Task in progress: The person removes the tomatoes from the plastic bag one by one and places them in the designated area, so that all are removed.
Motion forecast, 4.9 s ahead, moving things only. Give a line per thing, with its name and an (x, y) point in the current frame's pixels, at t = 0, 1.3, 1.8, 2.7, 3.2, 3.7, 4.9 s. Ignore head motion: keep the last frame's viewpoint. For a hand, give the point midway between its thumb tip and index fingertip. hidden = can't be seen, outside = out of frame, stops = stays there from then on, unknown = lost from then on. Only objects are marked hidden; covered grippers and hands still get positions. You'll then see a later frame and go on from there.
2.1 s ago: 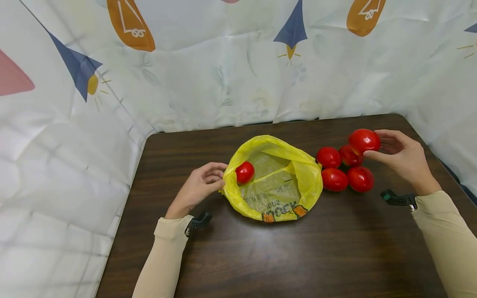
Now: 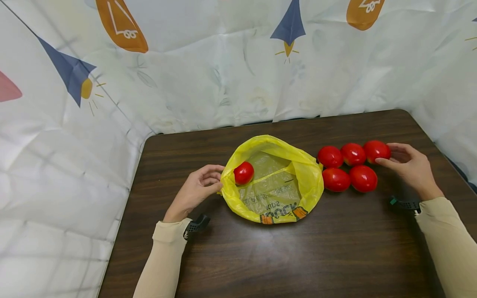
right hand: (380, 152) (388, 148) (369, 142) (333, 142) (312, 140) (292, 143) (250, 164)

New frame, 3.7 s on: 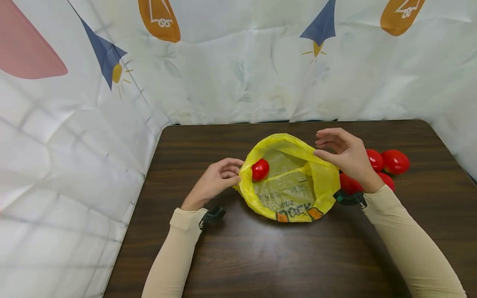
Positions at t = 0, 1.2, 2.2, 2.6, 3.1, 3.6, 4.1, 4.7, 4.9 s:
red tomato with a yellowish end: (260, 170) (260, 170) (260, 170) (260, 169) (263, 168) (267, 167) (277, 164) (295, 158) (302, 156)
right hand: (313, 143) (269, 160) (256, 168) (254, 170) unknown

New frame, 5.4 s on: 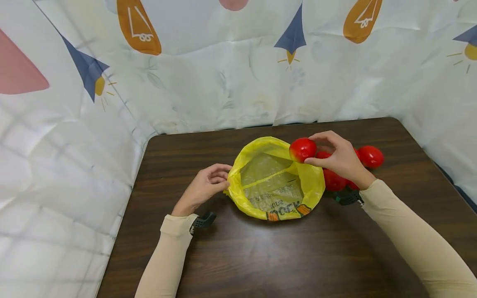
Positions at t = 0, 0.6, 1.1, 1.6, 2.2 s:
red tomato with a yellowish end: (303, 150) (326, 150) (348, 151) (374, 157) (388, 170)
right hand: (304, 150) (328, 149) (353, 151) (380, 158) (393, 171)

